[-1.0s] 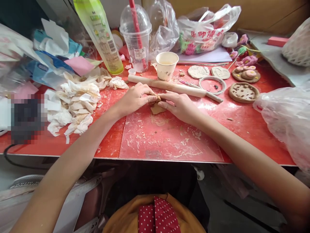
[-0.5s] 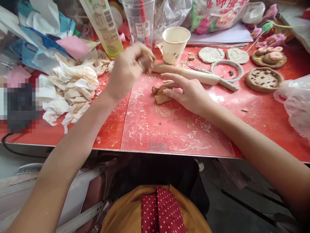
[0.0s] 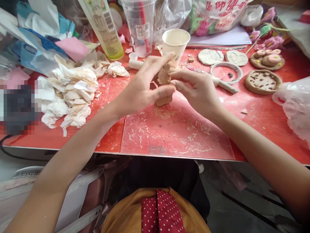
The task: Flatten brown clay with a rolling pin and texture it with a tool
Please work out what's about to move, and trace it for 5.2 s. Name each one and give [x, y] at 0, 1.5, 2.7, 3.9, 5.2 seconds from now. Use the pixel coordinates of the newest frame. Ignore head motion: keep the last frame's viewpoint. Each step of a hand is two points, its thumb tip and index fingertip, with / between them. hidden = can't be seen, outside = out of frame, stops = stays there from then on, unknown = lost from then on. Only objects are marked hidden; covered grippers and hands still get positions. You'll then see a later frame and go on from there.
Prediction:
hand-kneaded piece of brown clay: [165, 74] [163, 84] [151, 71] [127, 76] [135, 77]
left hand: [174, 86]/[177, 59] [158, 68]/[176, 62] [152, 58]/[151, 62] [135, 80]/[128, 80] [142, 40]/[137, 73]
right hand: [169, 84]/[164, 83] [171, 83]/[162, 79] [166, 93]/[156, 92] [166, 91]/[157, 93] [166, 92]/[158, 90]

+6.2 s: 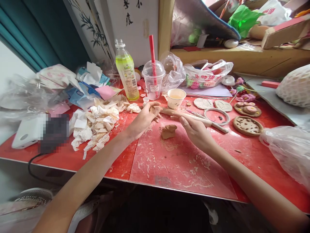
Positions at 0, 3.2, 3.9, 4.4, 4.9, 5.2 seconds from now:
hand-kneaded piece of brown clay: [155, 111] [169, 116] [169, 116] [170, 121] [169, 122] [167, 121]
right hand: [181, 120]/[171, 113] [199, 196]/[191, 198] unknown

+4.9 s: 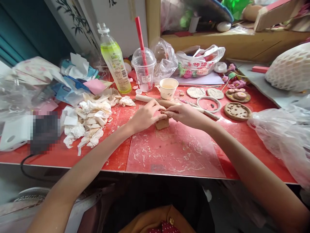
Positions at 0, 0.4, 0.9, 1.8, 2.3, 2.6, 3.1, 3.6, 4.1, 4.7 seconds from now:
hand-kneaded piece of brown clay: [163, 113] [161, 113] [159, 110] [163, 105] [162, 112] [165, 113] [158, 101] [159, 106] [163, 112] [163, 111]
left hand: [166, 115]/[164, 111] [162, 107]/[159, 111] [168, 113]/[158, 116] [162, 106]/[158, 113] [169, 121]/[165, 110] [162, 116]/[161, 117] [163, 109]/[162, 104] [162, 109]/[161, 108] [163, 118]/[164, 112] [163, 115]/[159, 117]

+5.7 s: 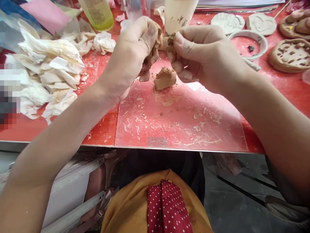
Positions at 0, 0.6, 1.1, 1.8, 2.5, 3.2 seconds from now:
hand-kneaded piece of brown clay: [155, 47] [136, 45] [146, 51] [146, 49] [145, 38] [151, 48]
left hand: [160, 27]/[160, 46] [148, 16]/[148, 47] [149, 48]/[158, 48] [162, 50]/[154, 51] [154, 25]/[160, 35] [146, 49]/[153, 58]
right hand: [172, 39]/[182, 60] [191, 7]/[183, 12] [174, 22]/[174, 43] [174, 18]/[175, 48] [179, 4]/[180, 49] [170, 40]/[180, 65]

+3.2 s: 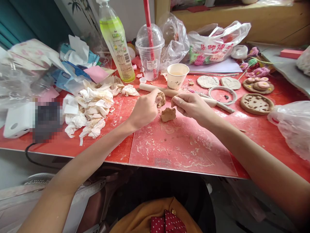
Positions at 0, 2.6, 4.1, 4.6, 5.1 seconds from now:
hand-kneaded piece of brown clay: [160, 99] [159, 90] [170, 99] [172, 102] [175, 98]
left hand: [157, 99]/[162, 104] [163, 99]/[164, 90] [173, 106]/[170, 100] [174, 108]/[171, 101] [174, 106]/[174, 96]
right hand: [172, 97]/[178, 109] [173, 129]/[182, 131] [174, 99]/[173, 107] [173, 98]/[173, 109] [177, 93]/[178, 107]

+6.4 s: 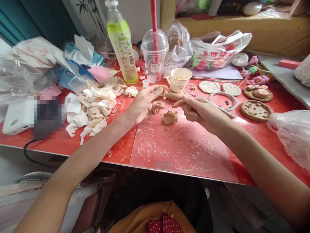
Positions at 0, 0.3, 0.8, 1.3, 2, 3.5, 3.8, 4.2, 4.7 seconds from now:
hand-kneaded piece of brown clay: [159, 98] [157, 103] [157, 102] [158, 104] [165, 107] [168, 109] [161, 103] [162, 95] [161, 103]
left hand: [162, 89]/[169, 90] [163, 97]/[169, 94] [164, 93]/[170, 96] [165, 97]/[172, 97] [176, 116]/[182, 107] [176, 110]/[180, 109] [166, 99]/[171, 102] [170, 97]/[173, 87] [167, 100]/[171, 101]
right hand: [182, 95]/[172, 103] [169, 116]/[168, 121] [165, 128]/[167, 125] [168, 127]/[171, 130] [176, 108]/[168, 108] [170, 111]/[169, 97] [168, 118]/[166, 103] [171, 111]/[166, 104] [171, 111]/[166, 111]

